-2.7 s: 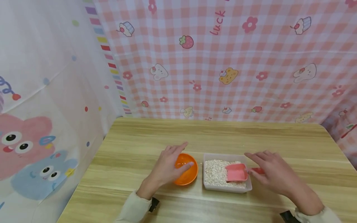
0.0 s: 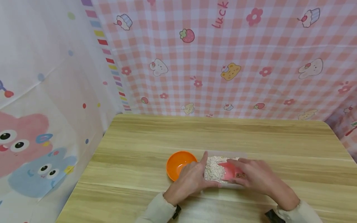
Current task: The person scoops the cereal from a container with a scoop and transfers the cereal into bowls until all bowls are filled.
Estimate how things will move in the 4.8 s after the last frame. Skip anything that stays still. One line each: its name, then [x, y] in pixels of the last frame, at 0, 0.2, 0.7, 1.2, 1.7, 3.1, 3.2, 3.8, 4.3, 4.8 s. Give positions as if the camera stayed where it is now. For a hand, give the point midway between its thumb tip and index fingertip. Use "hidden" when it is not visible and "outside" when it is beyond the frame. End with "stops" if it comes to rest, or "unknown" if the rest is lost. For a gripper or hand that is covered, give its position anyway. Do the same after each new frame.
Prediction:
pink plastic scoop: [231, 170] [230, 170] [229, 169] [228, 168] [229, 167] [229, 167] [228, 168] [227, 165] [221, 158] [210, 155]
left hand: [211, 164] [211, 164] [211, 164] [210, 164] [203, 161] [182, 164] [183, 164] [185, 163] stops
right hand: [225, 169] [224, 169] [227, 167] [227, 166] [227, 166] [227, 166] [227, 165] [226, 163] [221, 156] [208, 153]

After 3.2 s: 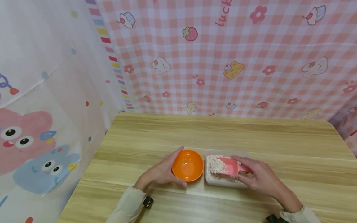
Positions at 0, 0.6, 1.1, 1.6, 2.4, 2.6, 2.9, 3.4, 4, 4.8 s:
pink plastic scoop: [230, 167] [230, 164] [223, 157] [212, 154] [207, 154] [206, 155] [204, 155] [201, 157] [207, 154] [235, 159]
right hand: [229, 164] [228, 162] [223, 155] [210, 152] [205, 152] [204, 153] [201, 154] [199, 154] [206, 153] [232, 157]

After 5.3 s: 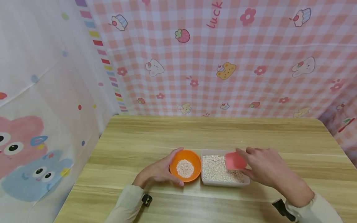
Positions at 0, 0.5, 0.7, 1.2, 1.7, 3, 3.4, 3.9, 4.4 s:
pink plastic scoop: [238, 160] [241, 162] [241, 163] [240, 165] [239, 167] [231, 167] stops
right hand: [234, 159] [237, 161] [237, 161] [236, 164] [233, 166] [224, 166] [225, 166] stops

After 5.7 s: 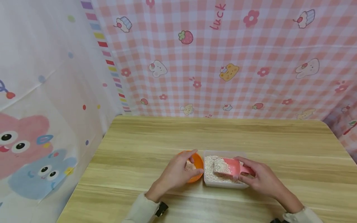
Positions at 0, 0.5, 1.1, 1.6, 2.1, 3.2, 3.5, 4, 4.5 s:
pink plastic scoop: [233, 167] [233, 167] [233, 166] [233, 166] [233, 166] [230, 161] [226, 159] [218, 160] [213, 159]
left hand: [199, 158] [185, 154] [180, 160] [183, 162] stops
right hand: [231, 165] [231, 165] [231, 165] [231, 165] [231, 165] [229, 160] [225, 158] [217, 158] [212, 158]

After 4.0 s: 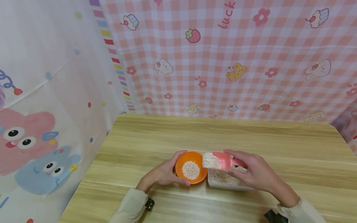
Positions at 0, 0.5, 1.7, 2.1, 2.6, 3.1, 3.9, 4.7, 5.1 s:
pink plastic scoop: [223, 161] [218, 160] [215, 160] [216, 161] [214, 160] [212, 160] [208, 161] [213, 161] [226, 160]
right hand: [221, 159] [217, 159] [214, 158] [213, 159] [211, 158] [209, 158] [207, 158] [211, 159] [225, 158]

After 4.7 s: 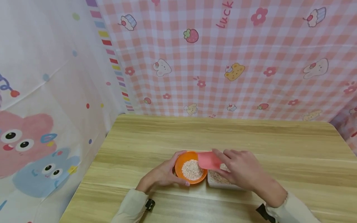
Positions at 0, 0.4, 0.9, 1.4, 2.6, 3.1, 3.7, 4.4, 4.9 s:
pink plastic scoop: [213, 160] [225, 159] [240, 161] [244, 163] [247, 172] [244, 174] [241, 174] [235, 173] [234, 171]
left hand: [187, 164] [187, 164] [188, 163] [188, 161] [210, 165] stops
right hand: [211, 159] [224, 157] [237, 160] [243, 162] [243, 170] [239, 174] [234, 173] [226, 173] [227, 173]

